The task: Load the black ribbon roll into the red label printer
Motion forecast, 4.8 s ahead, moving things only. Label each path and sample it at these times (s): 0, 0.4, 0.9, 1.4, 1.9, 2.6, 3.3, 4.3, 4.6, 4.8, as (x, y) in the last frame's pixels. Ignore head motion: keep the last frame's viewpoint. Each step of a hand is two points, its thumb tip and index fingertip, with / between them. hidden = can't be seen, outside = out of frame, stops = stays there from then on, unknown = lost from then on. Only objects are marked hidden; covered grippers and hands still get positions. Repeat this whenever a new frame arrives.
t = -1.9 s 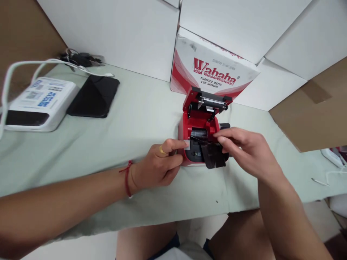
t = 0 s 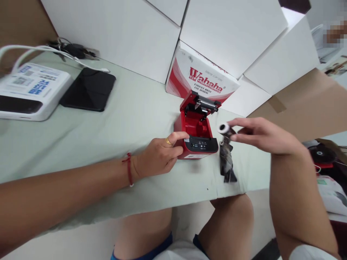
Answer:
black ribbon roll with white core: (227, 155) (227, 155) (227, 155) (227, 155) (227, 155) (227, 155) (227, 155) (226, 147) (238, 156) (226, 135)
black ribbon roll with white core: (203, 128) (197, 127) (197, 134) (196, 137) (199, 143) (201, 143) (198, 133) (207, 165) stops
left hand: (172, 152)/(173, 159) (173, 152)/(174, 158) (173, 161)/(190, 158) (175, 165)/(191, 164) (174, 155)/(185, 154) (171, 149)/(175, 153) (172, 151)/(176, 157) stops

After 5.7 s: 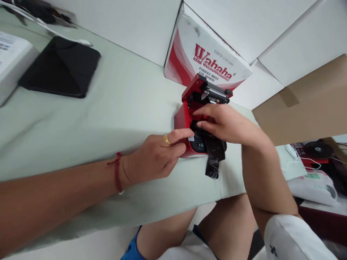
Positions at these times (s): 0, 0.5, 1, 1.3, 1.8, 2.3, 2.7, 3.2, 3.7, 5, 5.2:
red label printer with black hinged lid: (198, 120) (202, 126) (202, 123) (202, 123) (200, 127) (200, 121) (199, 123) (203, 122) (202, 122) (198, 122) (198, 125)
black ribbon roll with white core: (203, 131) (210, 145) (210, 145) (210, 145) (210, 145) (203, 129) (232, 122) (229, 153) (231, 159) stops
black ribbon roll with white core: (212, 168) (212, 168) (212, 168) (212, 168) (212, 168) (212, 168) (212, 168) (212, 168) hidden (200, 131) (204, 139)
left hand: (175, 149)/(178, 158) (175, 149)/(177, 157) (174, 146)/(181, 153) (173, 148)/(182, 155) (171, 152)/(175, 160) (172, 152)/(176, 160) (171, 153)/(177, 160) (173, 152)/(174, 161) (173, 152)/(174, 161) (181, 157)/(207, 149) (181, 162)/(204, 161)
right hand: (200, 121)/(193, 122) (223, 115)/(210, 111) (213, 133)/(202, 132) (214, 138)/(205, 134) (215, 155)/(206, 150) (203, 128)/(195, 124) (232, 130)/(229, 122) (226, 145)/(221, 138) unknown

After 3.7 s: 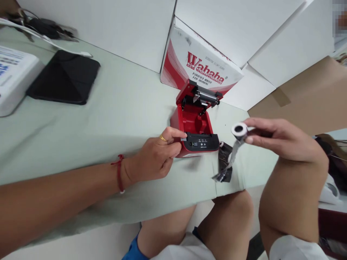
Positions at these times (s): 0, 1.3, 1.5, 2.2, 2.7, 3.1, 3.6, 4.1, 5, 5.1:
black ribbon roll with white core: (225, 155) (225, 155) (225, 155) (225, 155) (225, 155) (225, 155) (225, 155) (234, 153) (248, 150) (250, 141)
black ribbon roll with white core: hidden (194, 132) (197, 139) (204, 143) (201, 144) (193, 134) (200, 130) (236, 148) (201, 174) (201, 174)
left hand: (169, 153)/(169, 160) (177, 157)/(200, 148) (177, 161)/(198, 159) (172, 150)/(185, 149) (171, 149)/(180, 152) (174, 148)/(174, 157) (174, 151)/(176, 156) (173, 150)/(177, 155) (171, 150)/(172, 159) (170, 150)/(170, 160)

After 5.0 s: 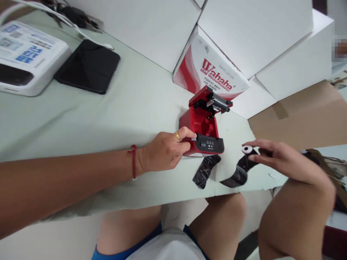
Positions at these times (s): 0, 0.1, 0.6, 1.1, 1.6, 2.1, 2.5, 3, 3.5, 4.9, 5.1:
black ribbon roll with white core: (249, 155) (254, 146) (206, 126) (207, 129) (205, 135) (210, 145) stops
black ribbon roll with white core: (208, 167) (208, 167) (208, 167) (208, 167) (208, 167) (208, 167) (208, 167) (208, 167) (208, 167) (210, 164) (219, 166)
right hand: (246, 157)/(240, 148) (251, 151)/(243, 140) (206, 127)/(197, 124) (203, 131)/(201, 133) (201, 131)/(198, 133) (220, 112)/(214, 105) (216, 133)/(204, 133) (215, 134)/(205, 133) (216, 155)/(209, 152) (217, 155)/(213, 153) (223, 168)/(215, 164)

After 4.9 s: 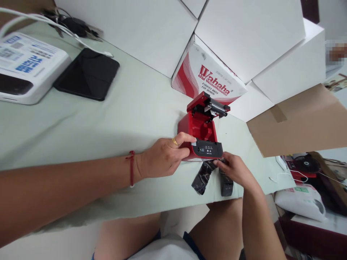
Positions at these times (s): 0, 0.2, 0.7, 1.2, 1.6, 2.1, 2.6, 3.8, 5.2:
black ribbon roll with white core: (227, 181) (227, 181) (227, 181) (227, 181) (227, 181) (227, 181) (227, 181) (227, 181) (240, 168)
black ribbon roll with white core: (209, 169) (218, 172) (204, 132) (204, 137) (202, 139) (203, 141) (209, 148) (204, 139) (203, 181)
left hand: (178, 153)/(181, 160) (178, 153)/(181, 160) (177, 154)/(180, 160) (177, 153)/(181, 160) (183, 160)/(205, 159) (182, 167)/(204, 168) (185, 157)/(201, 155) (178, 154)/(188, 156) (179, 155)/(184, 160)
right hand: (216, 159)/(213, 157) (222, 173)/(214, 168) (209, 132)/(200, 126) (201, 135)/(194, 135) (208, 150)/(198, 141) (215, 109)/(214, 96) (217, 139)/(205, 137) (208, 132)/(201, 128) (237, 170)/(230, 163)

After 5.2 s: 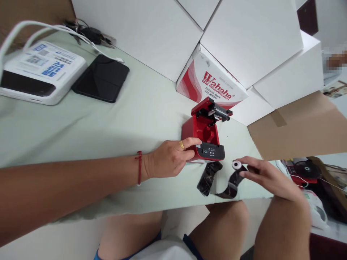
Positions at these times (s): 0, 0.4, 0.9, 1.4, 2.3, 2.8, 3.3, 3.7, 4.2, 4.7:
black ribbon roll with white core: (240, 169) (208, 133) (206, 139) (206, 143) (212, 152) (212, 152) (218, 129) (230, 163) (228, 178) (228, 178)
black ribbon roll with white core: (210, 174) (210, 174) (210, 174) (210, 174) (210, 174) (210, 174) (210, 174) (210, 174) (233, 166) (206, 136)
left hand: (182, 155)/(187, 160) (183, 157)/(187, 160) (184, 153)/(195, 155) (181, 162)/(194, 165) (178, 155)/(190, 158) (181, 155)/(186, 160) (181, 155)/(185, 160) stops
right hand: (238, 171)/(231, 164) (208, 134)/(202, 132) (205, 135)/(195, 137) (222, 115)/(215, 110) (221, 146)/(209, 144) (217, 136)/(210, 138) (219, 137)/(215, 129) (235, 160)/(231, 156) (234, 169)/(225, 161) (208, 137)/(202, 136)

